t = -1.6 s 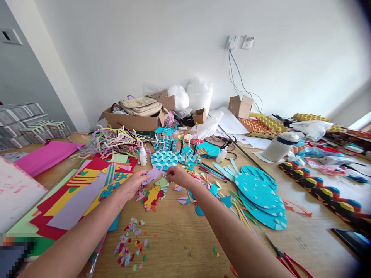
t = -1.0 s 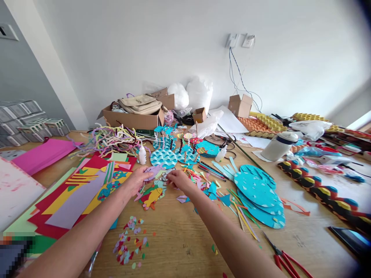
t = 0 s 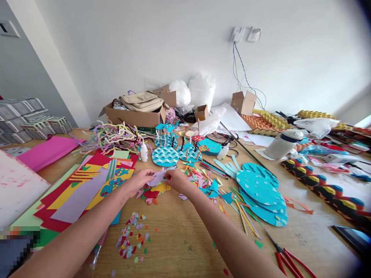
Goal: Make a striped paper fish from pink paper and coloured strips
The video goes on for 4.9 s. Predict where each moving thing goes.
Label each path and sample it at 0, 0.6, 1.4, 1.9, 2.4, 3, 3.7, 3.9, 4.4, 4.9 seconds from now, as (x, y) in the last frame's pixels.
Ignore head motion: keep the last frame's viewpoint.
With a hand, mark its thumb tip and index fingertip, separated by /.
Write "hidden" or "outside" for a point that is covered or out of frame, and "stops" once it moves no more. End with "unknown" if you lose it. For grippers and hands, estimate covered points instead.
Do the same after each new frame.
pink paper fish: hidden (143, 177) (138, 173) (160, 182) (180, 238) (180, 239) (180, 231) stops
lilac paper fish: (158, 178) (157, 186) stops
red paper fish: (150, 195) (142, 188) (139, 183) stops
left hand: (157, 178)/(157, 176) (138, 192)/(142, 194) (131, 177)/(133, 178) (155, 187)/(153, 187) (166, 228)/(176, 220) (165, 235)/(176, 226) (165, 247)/(175, 242) (174, 254)/(175, 252) (182, 265)/(180, 268) (185, 267)/(182, 269)
right hand: (166, 183)/(165, 180) (167, 193)/(162, 188) (162, 196)/(159, 190) (159, 184)/(157, 185) (184, 235)/(181, 238) (193, 232)/(190, 235) (193, 225)/(188, 230) (192, 224)/(187, 229) (191, 227)/(189, 234) (194, 225)/(194, 234)

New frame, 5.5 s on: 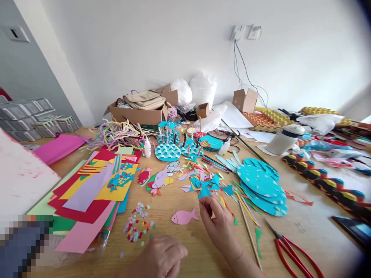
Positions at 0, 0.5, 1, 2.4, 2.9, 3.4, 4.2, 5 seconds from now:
left hand: (175, 254)/(186, 260) (177, 264)/outside (178, 262)/(172, 277) unknown
right hand: (203, 204)/(199, 207) (193, 230)/(188, 235) (194, 227)/(191, 233) (193, 215)/(186, 217) (196, 214)/(189, 217) (201, 209)/(195, 213) (223, 223)/(218, 230) outside

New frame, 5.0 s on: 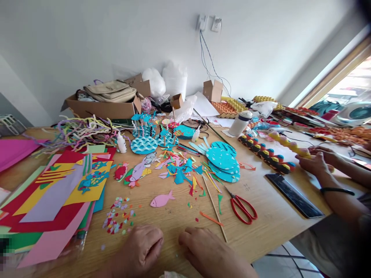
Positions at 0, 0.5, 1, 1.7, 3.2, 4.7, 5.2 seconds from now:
left hand: (159, 238)/(160, 249) (153, 218)/(160, 207) (152, 217)/(160, 205) (150, 215)/(158, 205) (143, 216)/(157, 208) unknown
right hand: (189, 250)/(184, 252) (184, 226)/(175, 227) (176, 211)/(165, 209) (171, 197)/(166, 198) (178, 206)/(167, 203) (194, 138)/(196, 138) (192, 139)/(196, 138)

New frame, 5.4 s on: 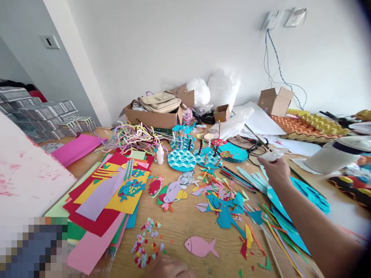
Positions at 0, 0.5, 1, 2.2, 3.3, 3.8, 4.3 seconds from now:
glue bottle with yellow label: (271, 157) (267, 261) outside (203, 218) stops
right hand: (253, 156)/(259, 157) (256, 277)/(245, 254) outside/(205, 276) (201, 228)/(199, 219) (289, 274)/(279, 268) (286, 240)/(283, 239) (295, 240)/(291, 245)

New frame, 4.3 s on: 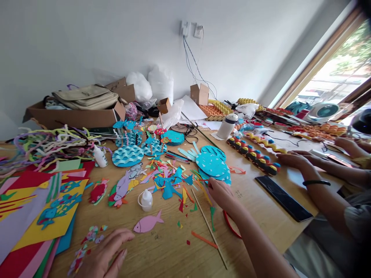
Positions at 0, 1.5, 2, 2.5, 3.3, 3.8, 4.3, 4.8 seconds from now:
green paper strip: hidden hidden (145, 253) (147, 250) (149, 227) (161, 232) (204, 194) hidden
left hand: (124, 248)/(133, 240) (143, 252)/(146, 235) (141, 248)/(139, 248) (141, 246)/(147, 243) (134, 233)/(145, 230) (128, 240)/(148, 228) (124, 248)/(146, 233) (127, 246)/(146, 232)

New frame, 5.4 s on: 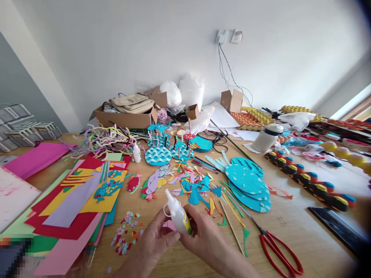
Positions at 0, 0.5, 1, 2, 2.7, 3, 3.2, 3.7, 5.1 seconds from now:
glue bottle with yellow label: (178, 215) (182, 220) (208, 212) (196, 210) (201, 206) (207, 207) (205, 209) (192, 211) (179, 214)
left hand: (176, 231)/(179, 210) (185, 228)/(187, 217) (193, 252)/(196, 233) (156, 233)/(165, 223) (150, 221)/(160, 222) (155, 236)/(167, 228) (158, 239)/(169, 228) (159, 241)/(169, 228) (163, 245)/(170, 229)
right hand: (180, 229)/(179, 220) (187, 233)/(187, 218) (210, 222)/(209, 211) (196, 213)/(197, 202) (208, 211)/(207, 201) (207, 214)/(210, 200) (203, 216)/(205, 201) (184, 220)/(190, 208) (172, 220)/(177, 217)

